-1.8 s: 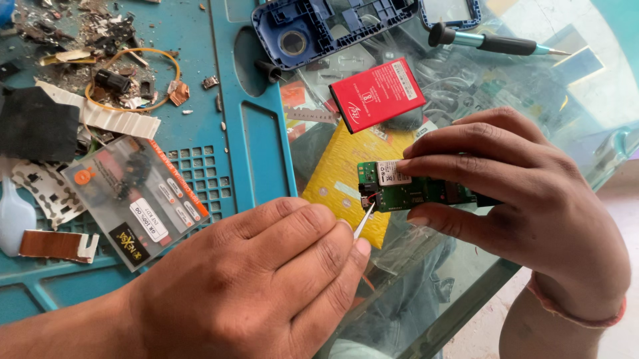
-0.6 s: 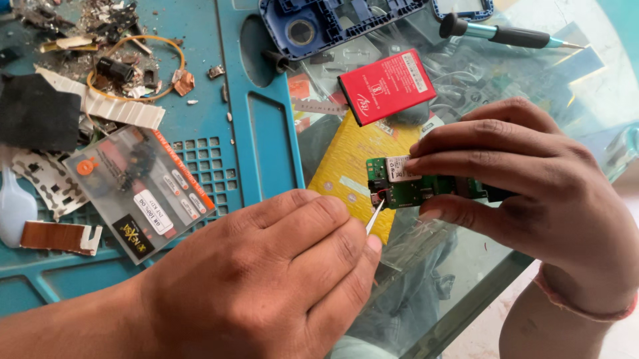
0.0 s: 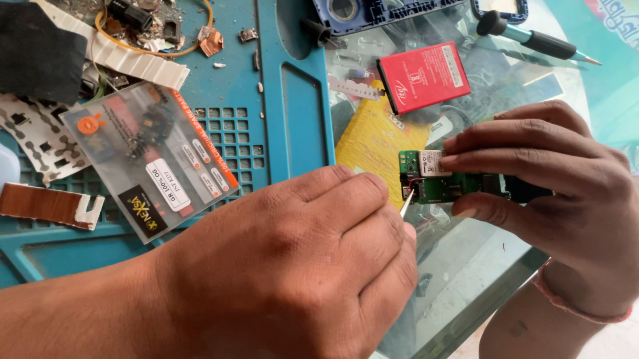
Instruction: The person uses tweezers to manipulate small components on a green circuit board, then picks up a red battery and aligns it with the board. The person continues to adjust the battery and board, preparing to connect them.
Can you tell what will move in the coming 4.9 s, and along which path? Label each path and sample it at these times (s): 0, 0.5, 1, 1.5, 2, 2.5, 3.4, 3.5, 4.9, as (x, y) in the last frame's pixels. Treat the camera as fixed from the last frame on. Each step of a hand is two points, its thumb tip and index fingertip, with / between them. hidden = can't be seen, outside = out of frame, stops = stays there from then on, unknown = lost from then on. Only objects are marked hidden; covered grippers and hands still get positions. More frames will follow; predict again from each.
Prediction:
metal tweezers: (405, 207) (403, 201) (409, 195) (413, 206) (420, 209) (420, 212) (425, 215) stops
left hand: (374, 297)/(400, 239) (375, 297)/(395, 244) (379, 294)/(402, 246) (376, 288)/(404, 242) (387, 274)/(414, 235) (397, 262)/(416, 231) (409, 266)/(421, 236) (409, 266)/(421, 236) (404, 264)/(420, 236)
right hand: (445, 218)/(448, 153) (441, 211)/(449, 150) (441, 212)/(449, 150) (442, 215)/(447, 155) (449, 215)/(437, 161) (447, 212)/(428, 167) (448, 221)/(432, 174) stops

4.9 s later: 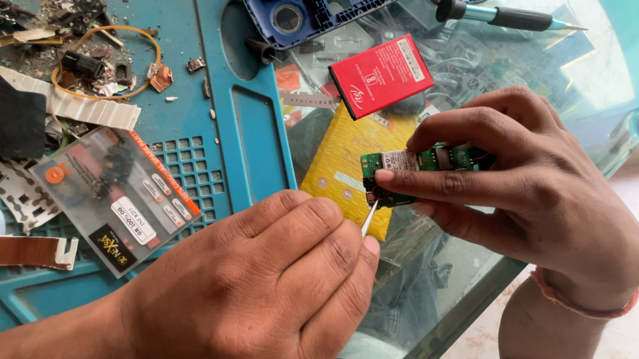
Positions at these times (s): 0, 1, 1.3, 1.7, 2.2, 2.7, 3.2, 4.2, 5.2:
metal tweezers: (367, 222) (375, 226) (376, 227) (370, 232) (310, 271) (307, 273) (292, 282) stops
left hand: (353, 274)/(362, 244) (354, 275)/(368, 247) (356, 281)/(373, 249) (351, 287)/(370, 248) (354, 243)/(366, 209) (354, 251)/(364, 217) (351, 251)/(354, 221) (340, 247)/(332, 224) unknown
right hand: (422, 220)/(386, 175) (421, 220)/(387, 177) (422, 218)/(387, 177) (424, 217)/(390, 176) (419, 216)/(400, 162) (422, 220)/(400, 159) (421, 224)/(395, 162) (436, 230)/(387, 197) (429, 232)/(389, 194)

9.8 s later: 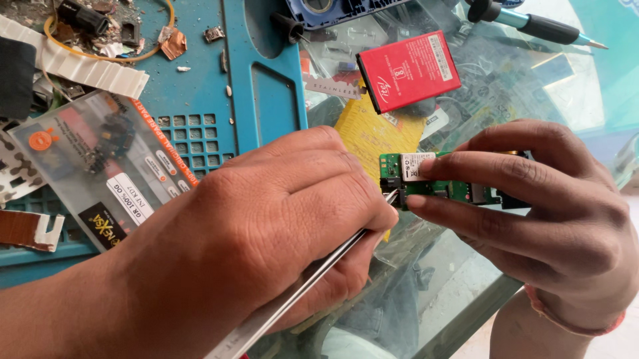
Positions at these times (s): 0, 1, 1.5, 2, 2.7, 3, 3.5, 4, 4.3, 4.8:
metal tweezers: (318, 273) (316, 272) (320, 275) (317, 274) (313, 276) (318, 277) (317, 277) (309, 275) (308, 285) (311, 280)
left hand: (376, 252)/(373, 224) (371, 251)/(372, 224) (373, 258)/(376, 225) (372, 251)/(373, 220) (373, 258)/(370, 226) (373, 261)/(378, 222) (373, 256)/(376, 223) (374, 254)/(377, 220) (374, 267)/(373, 243) (375, 259)/(370, 237)

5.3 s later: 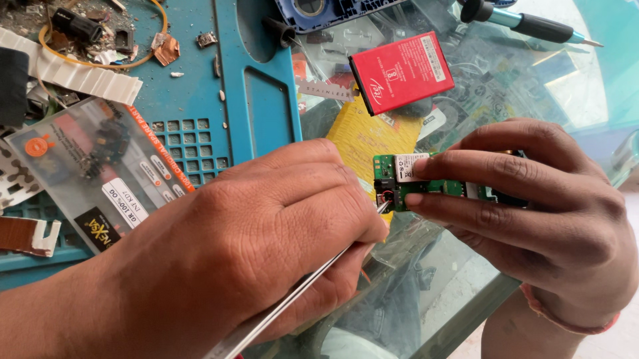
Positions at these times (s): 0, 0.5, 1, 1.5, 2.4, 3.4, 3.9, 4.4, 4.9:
metal tweezers: (306, 284) (313, 286) (325, 292) (335, 290) (338, 289) (338, 289) (338, 289) (335, 291) (333, 291)
left hand: (368, 266)/(367, 239) (365, 271)/(377, 240) (356, 291)/(377, 244) (353, 294)/(375, 251) (355, 292)/(375, 248) (353, 293)/(373, 249) (354, 295)/(374, 251) stops

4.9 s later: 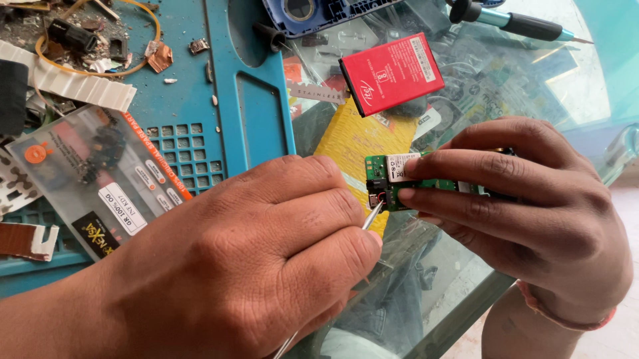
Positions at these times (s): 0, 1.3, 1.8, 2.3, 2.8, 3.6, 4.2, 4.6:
metal tweezers: (323, 285) (400, 347) (407, 297) (406, 301) (397, 294) (370, 277) (329, 273) (260, 228)
green circuit board: (442, 179) (457, 193) stops
left hand: (348, 292)/(365, 243) (326, 338)/(336, 347) (373, 358)/(388, 338) outside/(396, 335) (363, 353)/(394, 326) (334, 293)/(341, 286) (280, 271)/(292, 258) (243, 237)/(264, 224)
right hand: (423, 221)/(408, 186) (509, 259)/(544, 232) (501, 244)/(525, 228) (500, 182)/(524, 165) (466, 83)/(482, 50) (394, 134)/(407, 49) (393, 122)/(386, 49) (402, 95)/(415, 60)

